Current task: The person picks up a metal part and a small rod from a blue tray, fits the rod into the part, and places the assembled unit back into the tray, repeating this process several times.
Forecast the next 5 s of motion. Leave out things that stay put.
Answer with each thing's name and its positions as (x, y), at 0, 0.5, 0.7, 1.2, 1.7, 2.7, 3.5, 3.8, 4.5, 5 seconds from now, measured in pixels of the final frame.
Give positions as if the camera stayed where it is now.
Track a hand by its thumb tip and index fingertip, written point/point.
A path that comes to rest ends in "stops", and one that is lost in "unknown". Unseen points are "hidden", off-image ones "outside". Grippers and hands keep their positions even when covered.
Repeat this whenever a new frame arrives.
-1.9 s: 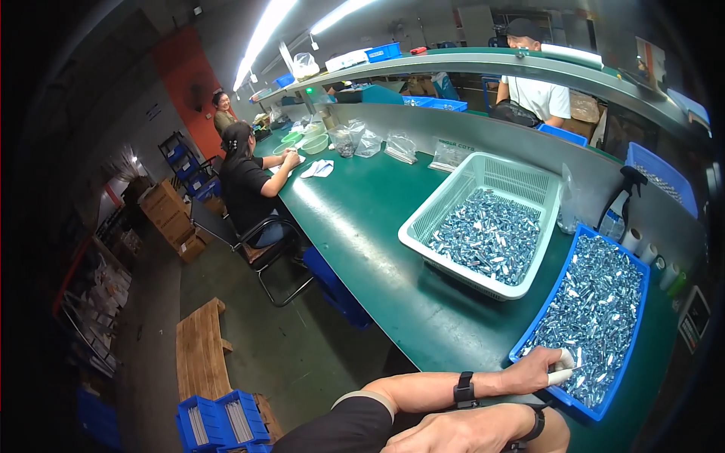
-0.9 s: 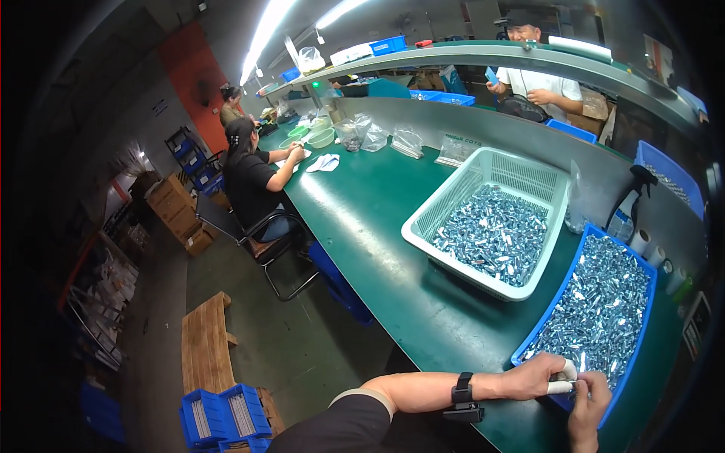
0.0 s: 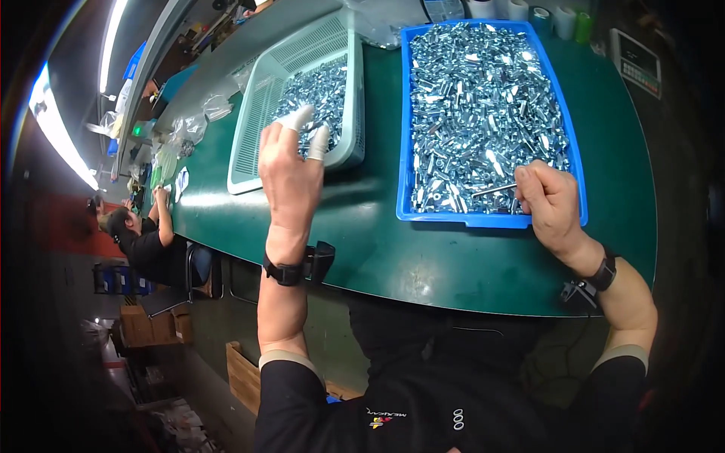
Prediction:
thin metal rod: (495, 189) (490, 189) (490, 181) (486, 165) (488, 179) (482, 169) (481, 164) (482, 174) (484, 163) (489, 169)
small shiny metal part: hidden hidden hidden (450, 164) (466, 180) hidden hidden hidden hidden hidden
small shiny metal part: hidden hidden hidden hidden hidden hidden (450, 163) (465, 172) hidden hidden
left hand: (336, 132)/(326, 114) (430, 136)/(428, 122) (426, 134)/(425, 124) (451, 174)/(452, 161) (464, 190)/(469, 176) (426, 125)/(427, 107) (445, 173)/(446, 159) (462, 180)/(465, 166) (391, 152)/(394, 130) (436, 173)/(435, 162)
right hand: (520, 170)/(522, 195) (512, 171)/(520, 195) (514, 165)/(517, 192) (512, 160)/(510, 175) (504, 171)/(508, 188) (506, 160)/(506, 188) (504, 162)/(504, 176) (499, 170)/(500, 191) (509, 158)/(507, 189) (502, 167)/(503, 182)

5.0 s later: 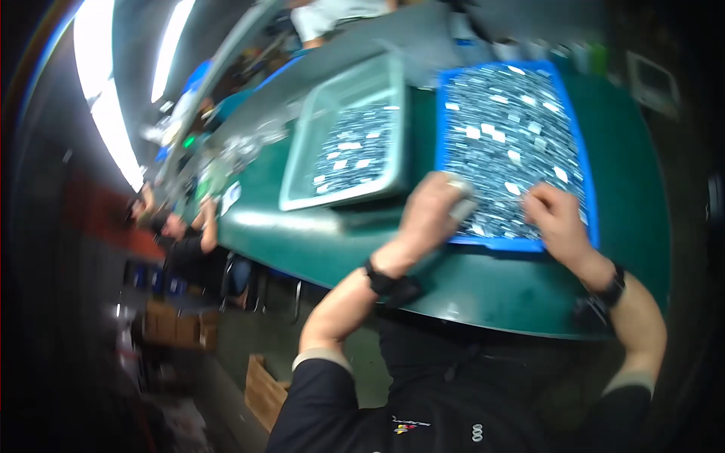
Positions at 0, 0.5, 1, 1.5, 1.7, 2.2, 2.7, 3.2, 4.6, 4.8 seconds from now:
thin metal rod: (516, 200) (520, 205) (522, 213) (532, 215) (540, 220) (547, 221) (548, 224) (547, 223) (545, 221) (542, 221)
left hand: (472, 203)/(471, 193) (502, 216)/(497, 206) (508, 220)/(506, 207) (510, 224)/(508, 211) (512, 227)/(508, 214) (514, 231)/(507, 219) (514, 230)/(508, 219) (515, 230)/(509, 219) (510, 227)/(506, 215) (509, 227)/(505, 215)
right hand: (528, 198)/(529, 212) (536, 199)/(537, 216) (530, 208)/(537, 225) (542, 213)/(546, 222) (549, 215)/(557, 231) (553, 226)/(555, 219) (557, 218)/(563, 230) (557, 220)/(561, 227) (554, 224)/(555, 225) (550, 227)/(553, 221)

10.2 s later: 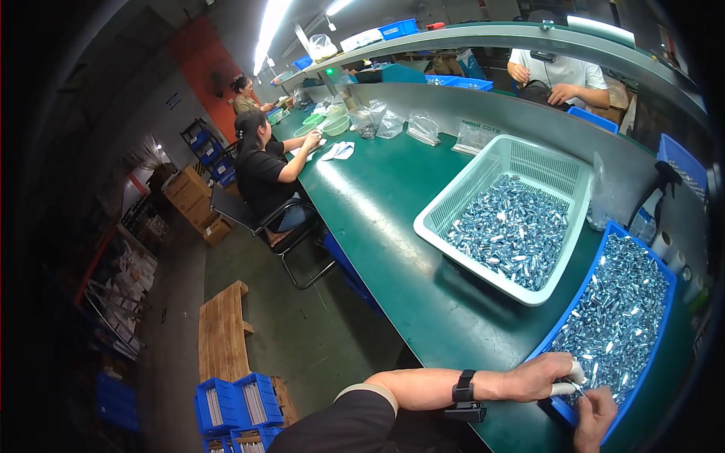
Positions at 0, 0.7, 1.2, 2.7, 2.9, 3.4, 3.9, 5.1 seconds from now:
thin metal rod: (580, 391) (580, 391) (579, 393) (579, 393) (581, 390) (587, 379) hidden (590, 378)
small shiny metal part: (572, 383) (571, 386) (570, 386) (571, 386) (570, 372) (563, 331) hidden hidden
left hand: (569, 390)/(573, 381) (568, 394)/(575, 382) (567, 393)/(574, 383) (568, 393)/(573, 384) (570, 389)/(575, 380) (556, 335)/(564, 325) (575, 335)/(572, 335) (570, 375)/(576, 365)
right hand: (585, 398)/(586, 393) (586, 397)/(587, 393) (586, 398)/(583, 397) (588, 398)/(583, 405) (597, 398)/(591, 407) (604, 386)/(597, 391) (605, 387)/(599, 391) (609, 381)/(601, 389)

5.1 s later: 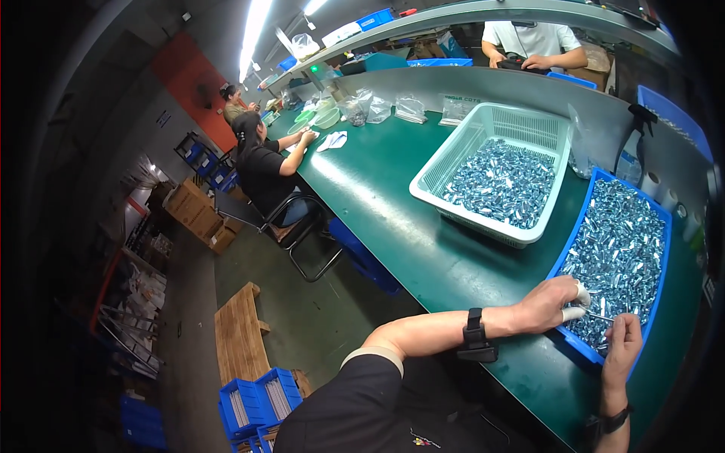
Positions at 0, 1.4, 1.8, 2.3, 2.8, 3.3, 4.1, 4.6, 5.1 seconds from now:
thin metal rod: (600, 317) (591, 321) (588, 329) (592, 326) (592, 318) (594, 312) (601, 307) (597, 315) (593, 327)
small shiny metal part: hidden hidden hidden hidden hidden hidden hidden (584, 306) (583, 322)
left hand: (579, 313)/(583, 302) (578, 321)/(584, 311) (579, 328)/(584, 320) (578, 328)/(586, 316) (568, 308)/(574, 297) (563, 258)/(571, 248) (583, 292)/(584, 284) (581, 313)/(582, 302) (578, 329)/(582, 318)
right hand: (620, 318)/(614, 327) (605, 326)/(598, 343) (593, 334)/(594, 342) (597, 329)/(596, 337) (606, 322)/(598, 335) (608, 318)/(601, 332) (617, 314)/(610, 327) (610, 320)/(607, 329) (605, 325)/(602, 339)

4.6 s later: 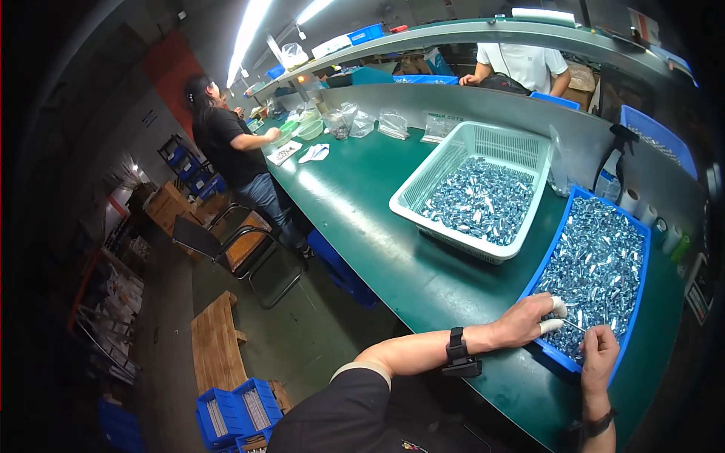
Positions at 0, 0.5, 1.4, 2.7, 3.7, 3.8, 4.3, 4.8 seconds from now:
thin metal rod: (575, 326) (571, 338) (569, 338) (571, 343) (565, 327) (563, 327) (562, 325) (568, 327)
small shiny metal part: (562, 318) (561, 333) (561, 334) (563, 339) hidden hidden hidden hidden
left hand: (559, 324)/(560, 314) (557, 340)/(560, 330) (561, 344)/(565, 331) (560, 346)/(565, 335) (533, 281)/(548, 271) (533, 282)/(544, 274) (544, 305)/(548, 295) (545, 322)/(550, 310)
right hand: (589, 331)/(586, 339) (584, 336)/(581, 349) (576, 340)/(574, 351) (579, 341)/(577, 353) (579, 334)/(574, 346) (579, 333)/(573, 345) (574, 335)/(572, 340) (582, 331)/(576, 338)

